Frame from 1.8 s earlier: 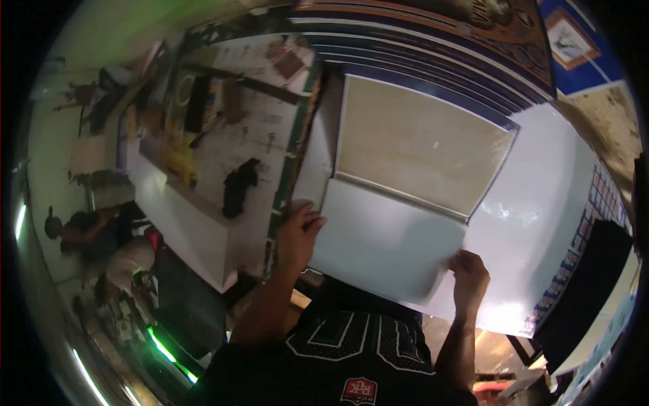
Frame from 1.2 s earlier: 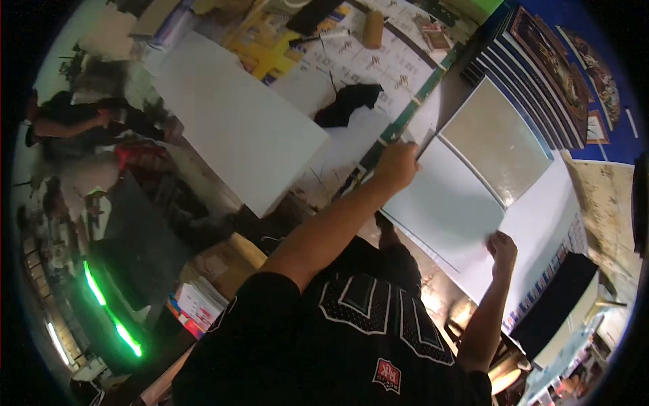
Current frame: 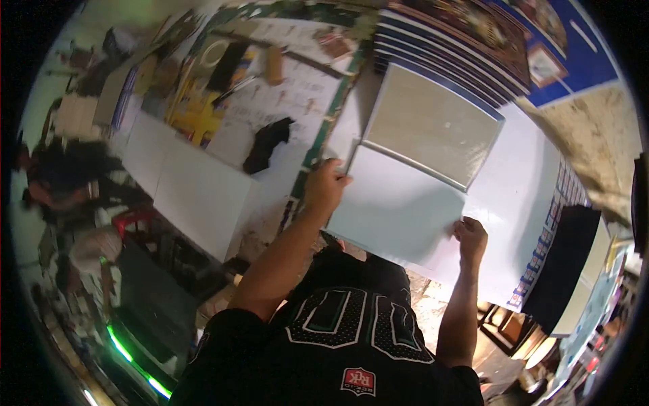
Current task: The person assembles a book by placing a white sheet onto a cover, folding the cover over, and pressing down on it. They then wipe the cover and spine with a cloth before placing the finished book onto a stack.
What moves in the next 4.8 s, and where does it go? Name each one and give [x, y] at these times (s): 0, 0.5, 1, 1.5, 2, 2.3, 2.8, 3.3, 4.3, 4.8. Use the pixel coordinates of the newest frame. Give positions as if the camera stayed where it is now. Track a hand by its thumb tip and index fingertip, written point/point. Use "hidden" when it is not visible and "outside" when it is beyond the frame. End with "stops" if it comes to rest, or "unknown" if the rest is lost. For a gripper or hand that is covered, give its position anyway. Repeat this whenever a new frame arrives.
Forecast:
navy illustrated hardcover book: [421, 150] [421, 150] [421, 150] [421, 150] [421, 150] [419, 146] [457, 197] [461, 197] [442, 203] hidden
left hand: [350, 178]/[340, 162] [350, 177]/[339, 162] [349, 177]/[337, 164] [346, 174]/[336, 162] [347, 177]/[338, 161] [384, 226]/[389, 200] [355, 245]/[370, 231] [353, 234]/[371, 222] [355, 248]/[371, 226] [351, 237]/[369, 226]
right hand: [459, 221]/[463, 216] [465, 225]/[467, 219] [468, 224]/[466, 215] [465, 226]/[471, 215] [459, 225]/[472, 208] [498, 126]/[511, 118] [518, 231]/[532, 223] [552, 221]/[511, 191] unknown

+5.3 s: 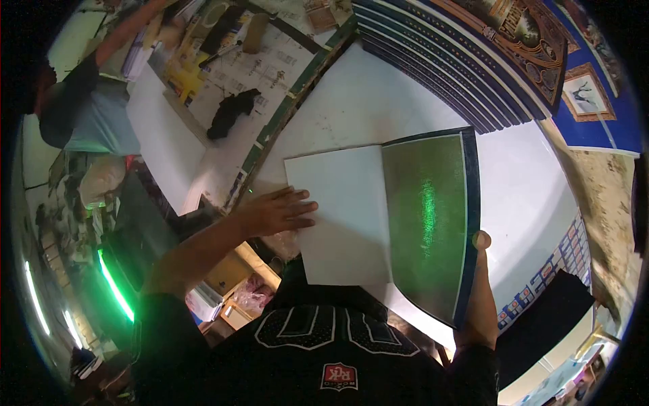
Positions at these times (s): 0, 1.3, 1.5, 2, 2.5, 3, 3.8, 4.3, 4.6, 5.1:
navy illustrated hardcover book: hidden [327, 214] [327, 214] [331, 212] [346, 217] [349, 216] [324, 219] [300, 244] [225, 244] [229, 249]
black cloth: [232, 112] [232, 112] [232, 112] [232, 112] [385, 147] [358, 153] [193, 109] stops
left hand: [291, 223]/[311, 220] [292, 224]/[287, 190] [294, 230]/[289, 190] [268, 182]/[255, 149] [354, 138]/[371, 133] [334, 155]/[349, 147] [216, 119]/[208, 94] [240, 200]/[254, 178] [204, 202]/[222, 210] [219, 193]/[232, 174]

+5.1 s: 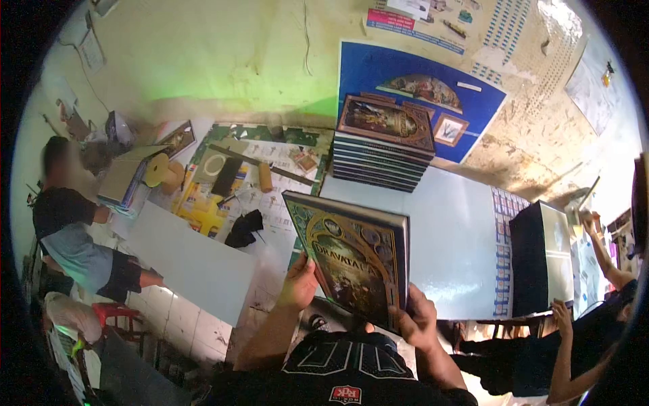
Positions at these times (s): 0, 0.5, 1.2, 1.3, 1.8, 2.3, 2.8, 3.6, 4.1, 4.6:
navy illustrated hardcover book: [353, 259] [402, 253] [400, 255] [398, 262] [368, 243] [378, 246] [404, 254] [397, 259] [430, 144] [383, 121]
black cloth: [244, 228] [244, 228] [374, 208] [397, 220] [417, 250] [416, 285] [279, 230] [283, 242] [274, 236] [275, 227]
left hand: [309, 260]/[315, 246] [291, 216]/[262, 209] [352, 211]/[358, 198] [372, 221]/[381, 209] [402, 266]/[408, 244] [399, 307]/[409, 285] [274, 226]/[267, 222] [276, 242]/[275, 235] [271, 236]/[257, 220] [274, 236]/[260, 223]
right hand: [393, 307]/[400, 280] [427, 294]/[431, 275] [436, 295]/[438, 277] [432, 298]/[434, 278] [427, 301]/[426, 280] [418, 292]/[418, 271] [431, 268]/[438, 249] [432, 269]/[437, 255] [468, 142]/[464, 121] [397, 114]/[392, 93]

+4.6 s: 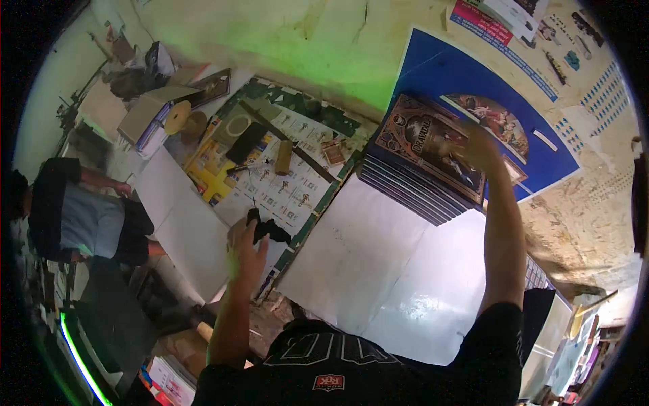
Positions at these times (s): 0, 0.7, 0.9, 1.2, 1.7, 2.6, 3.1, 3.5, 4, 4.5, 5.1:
navy illustrated hardcover book: [434, 144] [433, 128] [435, 123] [441, 110] [436, 107] [438, 140] [448, 141] [446, 141] [443, 140] [440, 145] [440, 145]
black cloth: [268, 229] hidden hidden hidden hidden [251, 185] stops
left hand: [267, 234]/[256, 216] [295, 223]/[287, 210] [402, 214]/[403, 201] [455, 194]/[461, 180] [403, 148]/[409, 134] [374, 158]/[366, 120] [397, 150]/[404, 128] [404, 143]/[404, 122] [407, 86]/[398, 100] [419, 120]/[410, 97] [418, 117]/[409, 109]
right hand: [453, 143]/[457, 114] [451, 167]/[449, 140] [459, 154]/[458, 128] [468, 142]/[465, 117] [470, 141]/[464, 119] [465, 210]/[489, 183] [464, 196]/[474, 177] [470, 189]/[483, 170] [499, 162]/[486, 157] [465, 150]/[481, 138] [462, 151]/[479, 138]

